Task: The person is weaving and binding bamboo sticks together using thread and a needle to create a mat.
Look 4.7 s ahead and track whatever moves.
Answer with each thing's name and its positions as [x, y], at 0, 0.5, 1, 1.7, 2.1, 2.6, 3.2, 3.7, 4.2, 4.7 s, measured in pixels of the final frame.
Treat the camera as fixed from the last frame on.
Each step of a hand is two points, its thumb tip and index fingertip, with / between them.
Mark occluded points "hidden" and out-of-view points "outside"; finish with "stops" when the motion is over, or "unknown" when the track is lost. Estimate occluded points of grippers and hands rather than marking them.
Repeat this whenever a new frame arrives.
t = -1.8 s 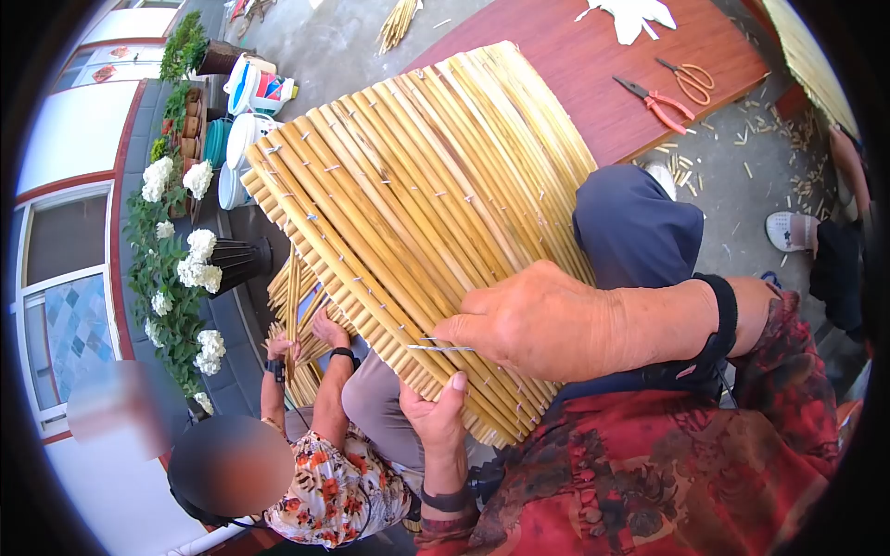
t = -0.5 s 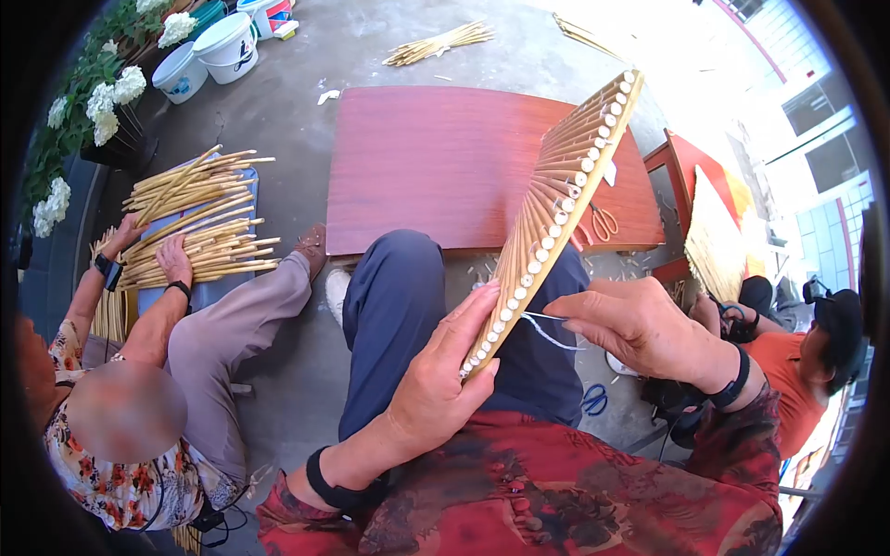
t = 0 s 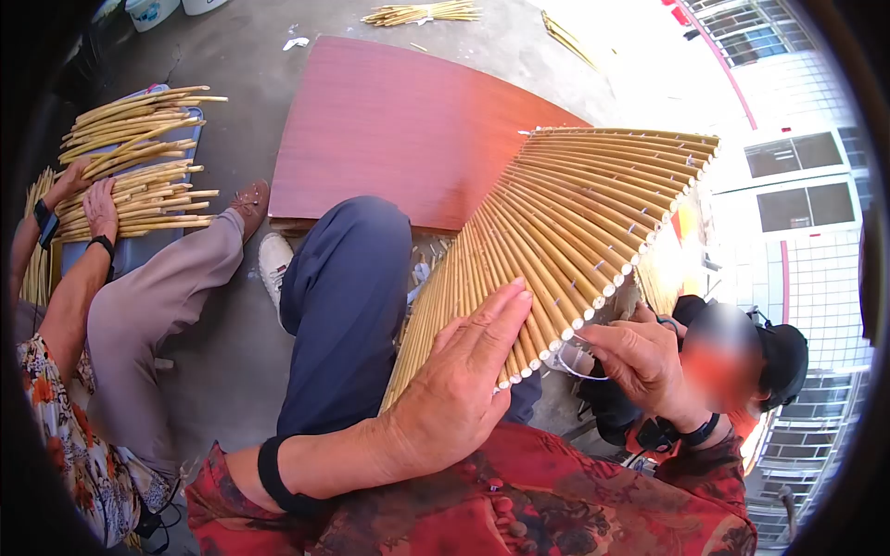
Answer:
woven bamboo stick mat: [528, 236] [523, 231] [522, 227] [520, 225] [529, 223] [538, 250] [545, 239] [567, 231] [588, 254] [506, 160]
needle with white thread: [567, 356] [563, 349] [560, 356] [555, 358] hidden hidden hidden [536, 308] [597, 358] hidden
left hand: [498, 381]/[527, 297] [485, 384]/[509, 292] [481, 380]/[508, 288] [479, 377]/[506, 289] [482, 370]/[514, 282] [514, 380]/[549, 295] [506, 375]/[552, 294] [510, 366]/[558, 294] [547, 409]/[614, 359] [515, 312]/[555, 271]
right hand: [592, 355]/[583, 333] [585, 337]/[581, 324] [570, 338]/[562, 317] [563, 338]/[557, 318] [553, 330]/[560, 320] [590, 340]/[580, 318] [583, 336]/[580, 302] [585, 330]/[562, 312] [675, 336]/[653, 299] [604, 254]/[586, 230]

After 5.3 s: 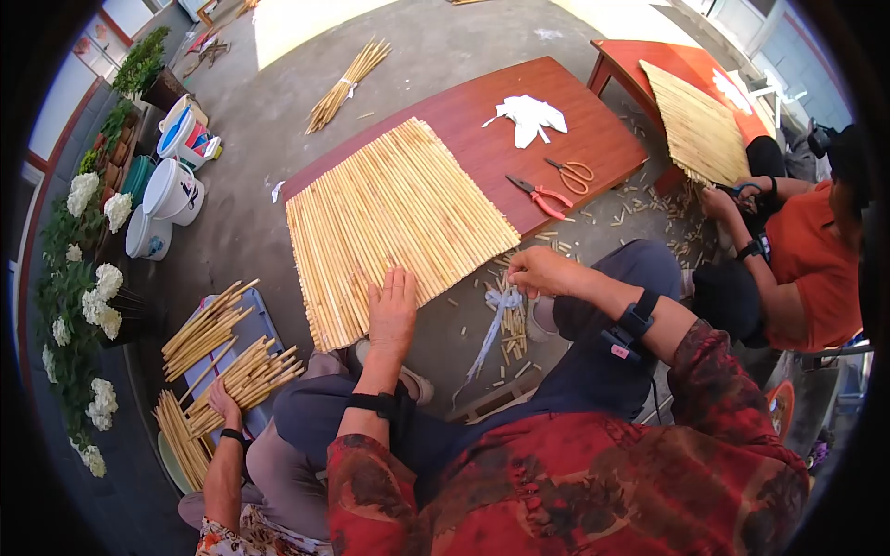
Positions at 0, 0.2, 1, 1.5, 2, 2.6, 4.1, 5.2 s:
red-handled pliers: [537, 193] [539, 187] [526, 194] [484, 275] [461, 301] [460, 300] [448, 293] [502, 235]
left hand: [405, 301]/[405, 276] [402, 299]/[399, 276] [440, 347]/[430, 340] [464, 318]/[472, 311] [469, 311]/[474, 303] [471, 312]/[473, 304] [430, 297]/[440, 293] [427, 301]/[432, 299]
right hand: [517, 275]/[519, 279] [554, 209]/[554, 209] [548, 195]/[548, 191] [506, 279]/[505, 275] [479, 294]/[479, 290] [478, 299]/[480, 292] [474, 311]/[469, 287] [515, 253]/[517, 240]

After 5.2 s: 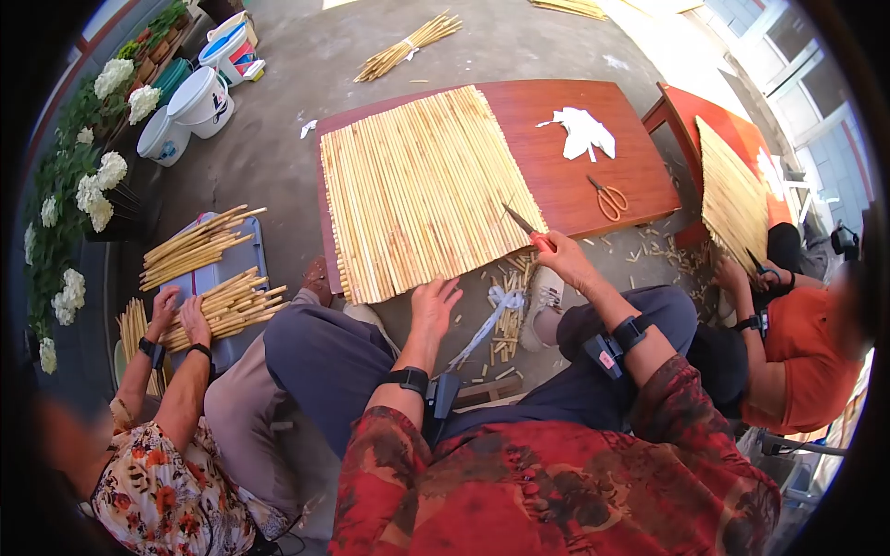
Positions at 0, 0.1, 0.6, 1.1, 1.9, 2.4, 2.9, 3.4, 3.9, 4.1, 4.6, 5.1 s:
woven bamboo stick mat: [423, 192] [424, 192] [424, 189] [416, 184] [402, 191] [390, 214] [355, 265] [354, 285] [354, 284] [356, 281] [354, 279] [343, 277]
red-handled pliers: [534, 234] [551, 225] [568, 208] stops
needle with white thread: [495, 222] [516, 211] [499, 226] [489, 225] [446, 238] [372, 263] [370, 323] [379, 392] [379, 400] [377, 399] [378, 399] [371, 398]
left hand: [439, 276]/[443, 276] [440, 275]/[445, 275] [438, 277]/[444, 273] [450, 275]/[455, 274] [418, 271]/[415, 262] [386, 302]/[376, 283] [358, 382]/[346, 349] [351, 407]/[351, 372] [346, 415]/[348, 377] [346, 413]/[350, 380] [357, 413]/[354, 380] [388, 407]/[360, 374]
right hand: [542, 254]/[545, 242] [554, 240]/[558, 231] [570, 228]/[581, 211] [505, 230]/[504, 227] [454, 233]/[455, 236] [380, 265]/[381, 274] [389, 332]/[388, 343] [399, 396]/[394, 387] [396, 403]/[387, 393] [403, 397]/[383, 392] [408, 399]/[390, 392] [422, 402]/[401, 396]

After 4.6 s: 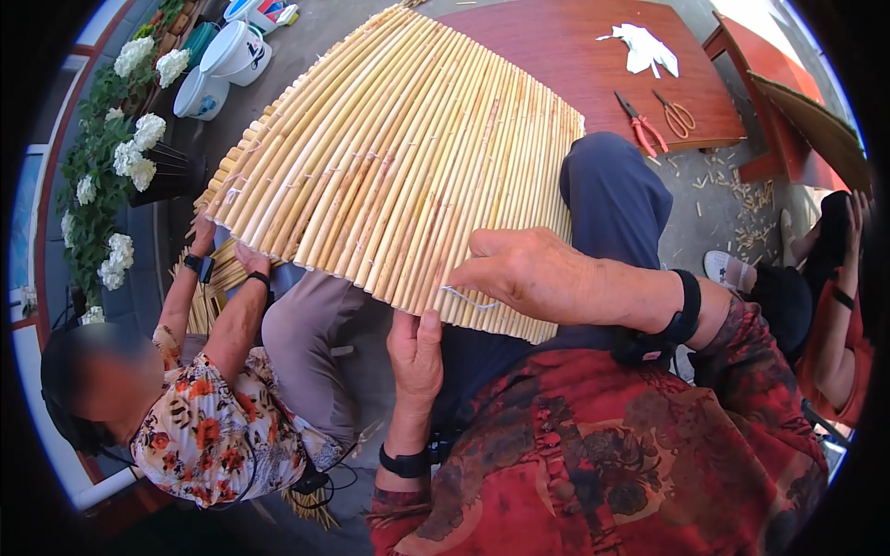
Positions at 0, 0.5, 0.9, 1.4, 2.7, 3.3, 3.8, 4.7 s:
woven bamboo stick mat: [424, 167] [405, 164] [558, 108] [661, 111] [651, 103] [639, 99] [652, 94] [632, 54]
needle with white thread: [452, 291] [445, 286] [560, 296] hidden hidden hidden hidden [562, 237]
left hand: [426, 312]/[423, 278] [461, 304]/[430, 267] [545, 295]/[510, 233] [605, 323]/[588, 247] [594, 302]/[566, 227] [581, 295]/[558, 221] [579, 281]/[564, 214] [593, 263]/[568, 184]
right hand: [486, 290]/[466, 284] [503, 291]/[480, 283] [592, 300]/[575, 286] [670, 306]/[666, 292] [650, 305]/[642, 296] [634, 294]/[622, 277] [625, 278]/[634, 276] [632, 250]/[624, 193]

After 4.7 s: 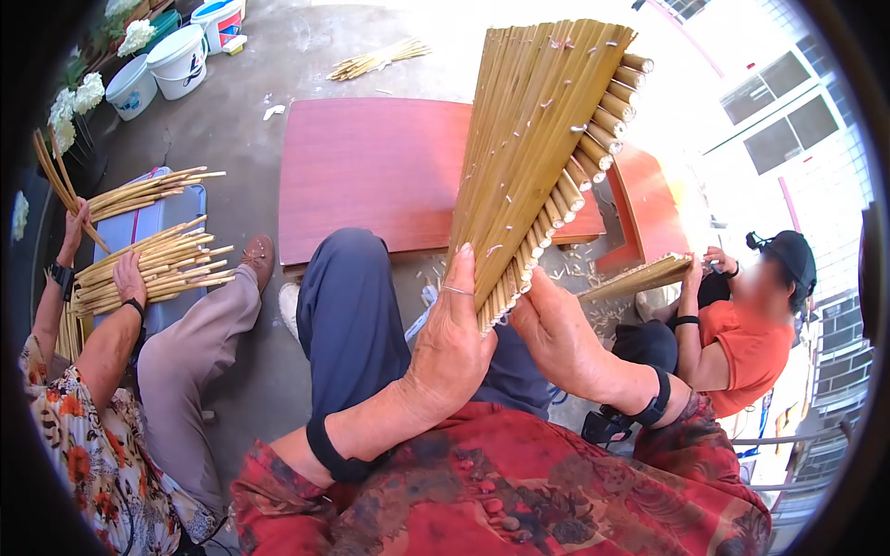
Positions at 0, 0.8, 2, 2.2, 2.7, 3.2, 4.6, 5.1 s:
woven bamboo stick mat: [528, 160] [552, 192] [400, 191] [409, 186] [411, 189] [404, 191] stops
red-handled pliers: hidden hidden [512, 217] [512, 217] [505, 220] [514, 225] [424, 292] [421, 287]
needle with white thread: [458, 291] [522, 234] hidden hidden hidden hidden hidden hidden
left hand: [477, 318]/[466, 250] [511, 274]/[528, 228] [372, 261]/[384, 227] [373, 274]/[381, 232] [386, 300]/[380, 269] [457, 297]/[453, 298] [423, 300]/[428, 296] [410, 281]/[411, 294]
right hand: [513, 300]/[508, 259] [611, 242]/[598, 210] [527, 236]/[528, 232] [524, 238]/[528, 232] [516, 234]/[521, 231] [526, 229]/[529, 246] [435, 300]/[440, 299] [424, 316]/[438, 296]

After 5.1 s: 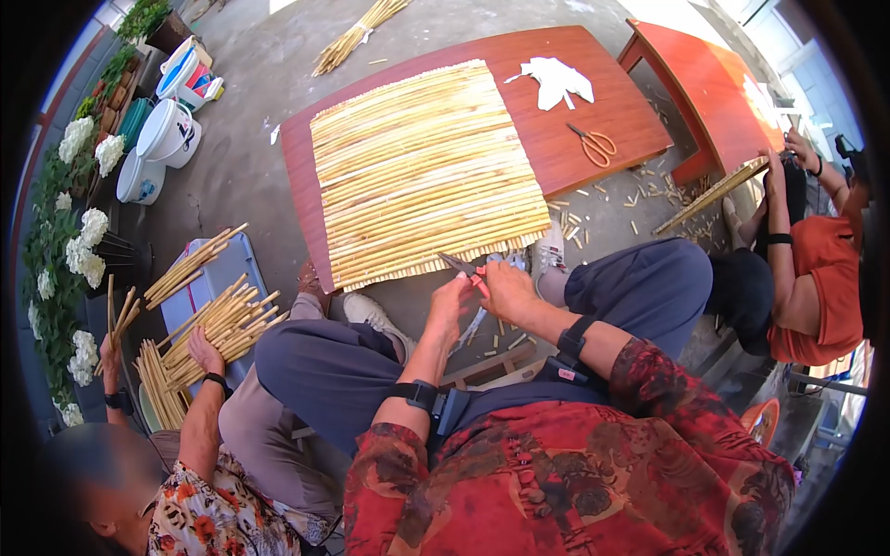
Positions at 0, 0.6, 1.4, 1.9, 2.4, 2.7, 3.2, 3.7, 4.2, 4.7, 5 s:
woven bamboo stick mat: [423, 171] [423, 171] [422, 170] [420, 173] [417, 178] [408, 203] [382, 245] [363, 255] [367, 265] [370, 258] [342, 268]
red-handled pliers: [471, 272] [467, 274] [548, 190] [561, 166] [569, 164] stops
needle with white thread: hidden hidden hidden [447, 248] [441, 265] [399, 298] [385, 349] [393, 395] [377, 354] [359, 337] [349, 356]
left hand: [457, 272]/[465, 279] [423, 250]/[431, 255] [415, 248]/[421, 245] [400, 256]/[399, 246] [397, 261]/[393, 250] [380, 283]/[377, 271] [351, 321]/[335, 301] [345, 354]/[327, 324] [364, 377]/[343, 332] [394, 362]/[356, 334] [359, 393]/[319, 355]
right hand: [482, 302]/[494, 276] [476, 297]/[488, 278] [554, 204]/[565, 194] [564, 176]/[575, 164] [444, 289]/[445, 270] [412, 317]/[417, 309] [423, 354]/[420, 346] [450, 389]/[448, 385] [403, 339]/[408, 348] [386, 324]/[379, 328] [408, 340]/[383, 338]

